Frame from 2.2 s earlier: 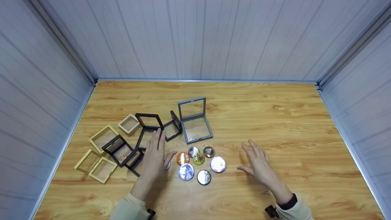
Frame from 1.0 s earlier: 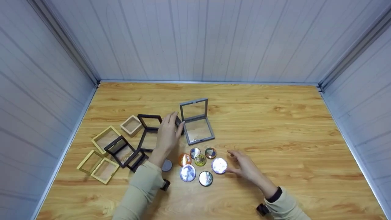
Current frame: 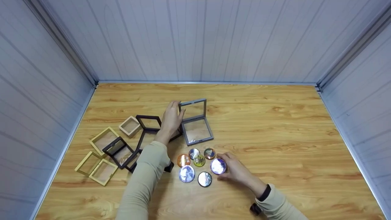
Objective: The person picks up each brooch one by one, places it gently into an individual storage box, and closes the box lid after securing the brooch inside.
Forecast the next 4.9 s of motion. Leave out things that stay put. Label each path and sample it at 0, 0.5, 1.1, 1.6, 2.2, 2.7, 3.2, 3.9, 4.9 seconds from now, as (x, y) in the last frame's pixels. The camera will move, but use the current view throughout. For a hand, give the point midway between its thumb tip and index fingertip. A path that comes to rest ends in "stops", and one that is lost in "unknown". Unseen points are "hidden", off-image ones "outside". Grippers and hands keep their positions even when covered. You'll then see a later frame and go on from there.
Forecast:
round purple brooch: (218, 166) (218, 166) (218, 167) (219, 168) (218, 160) (214, 152) (209, 143) (206, 135) (203, 131)
left hand: (181, 104) (183, 103) (183, 103) (183, 104) (186, 105) (188, 106) stops
right hand: (216, 165) (214, 165) (215, 167) (216, 168) (215, 160) (212, 151) (207, 142) (203, 134) (200, 130)

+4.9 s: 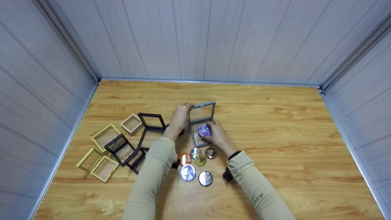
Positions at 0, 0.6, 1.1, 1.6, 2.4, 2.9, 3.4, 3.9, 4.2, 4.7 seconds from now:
right hand: (202, 130) (201, 130) (203, 130) (209, 131) (216, 141) stops

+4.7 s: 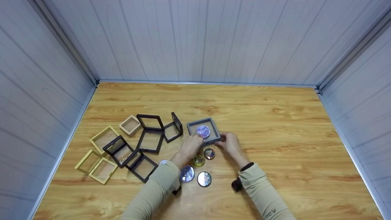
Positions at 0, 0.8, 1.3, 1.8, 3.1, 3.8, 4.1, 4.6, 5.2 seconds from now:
gray hinged display box: (203, 132) (204, 132) (203, 132) (202, 133) (211, 134) (221, 134) (226, 134) (237, 132) (248, 131)
round purple brooch: (203, 132) (203, 132) (203, 132) (203, 132) (212, 134) (222, 133) (226, 133) (237, 132) (248, 130)
small dark hinged display box: (173, 128) (173, 128) (173, 128) (173, 128) (173, 128) (176, 129) (179, 129) (184, 129) (188, 130)
left hand: (196, 142) (197, 143) (197, 141) (185, 141) (176, 119) (175, 117) (176, 117) (179, 116) (183, 120)
right hand: (214, 140) (214, 139) (213, 136) (208, 139) (217, 143) (225, 142) (231, 142) (241, 141) (252, 140)

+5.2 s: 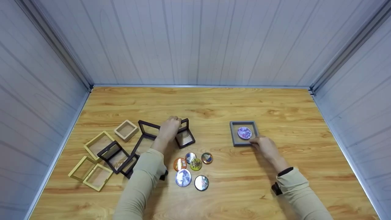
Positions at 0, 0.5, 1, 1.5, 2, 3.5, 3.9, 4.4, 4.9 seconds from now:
gray hinged display box: (244, 133) (256, 131) (266, 130) (274, 129) (278, 129) stops
round purple brooch: (244, 133) (256, 131) (266, 129) (274, 129) (278, 128) stops
small dark hinged display box: (185, 134) (188, 134) (191, 134) stops
right hand: (249, 142) (259, 140) (271, 138) (280, 137) (284, 137) (233, 142) (218, 147) (208, 152) (204, 158)

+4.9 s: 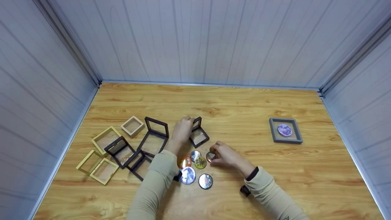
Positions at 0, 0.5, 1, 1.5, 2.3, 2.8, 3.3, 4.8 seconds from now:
small dark orange-rimmed brooch: (211, 156) (211, 156) (210, 155) (207, 147) (200, 137) stops
right hand: (208, 157) (209, 157) (208, 154) (205, 147) (198, 135) (196, 134) (195, 135) (205, 138)

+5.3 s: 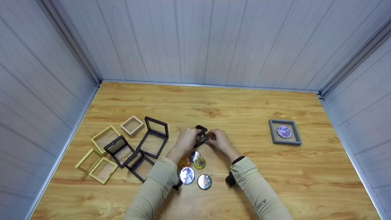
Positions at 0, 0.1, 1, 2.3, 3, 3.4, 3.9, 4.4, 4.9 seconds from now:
small dark hinged display box: (200, 136) (200, 136) (197, 135) (197, 136) (198, 137) (202, 137) (209, 137) (218, 136) (225, 135)
small dark orange-rimmed brooch: (199, 137) (199, 137) (199, 137) (197, 136) (199, 137) (203, 137) (209, 137) (218, 136) (225, 135)
large dark hinged display box: (154, 137) (154, 137) (154, 137) (154, 137) (154, 137) (155, 137) (159, 137) (168, 136) (177, 136)
left hand: (197, 134) (197, 136) (199, 140) (177, 133) (151, 118) (149, 120) (151, 122) (156, 122) (166, 125)
right hand: (204, 138) (205, 138) (204, 137) (201, 138) (203, 139) (206, 140) (213, 140) (222, 140) (229, 138)

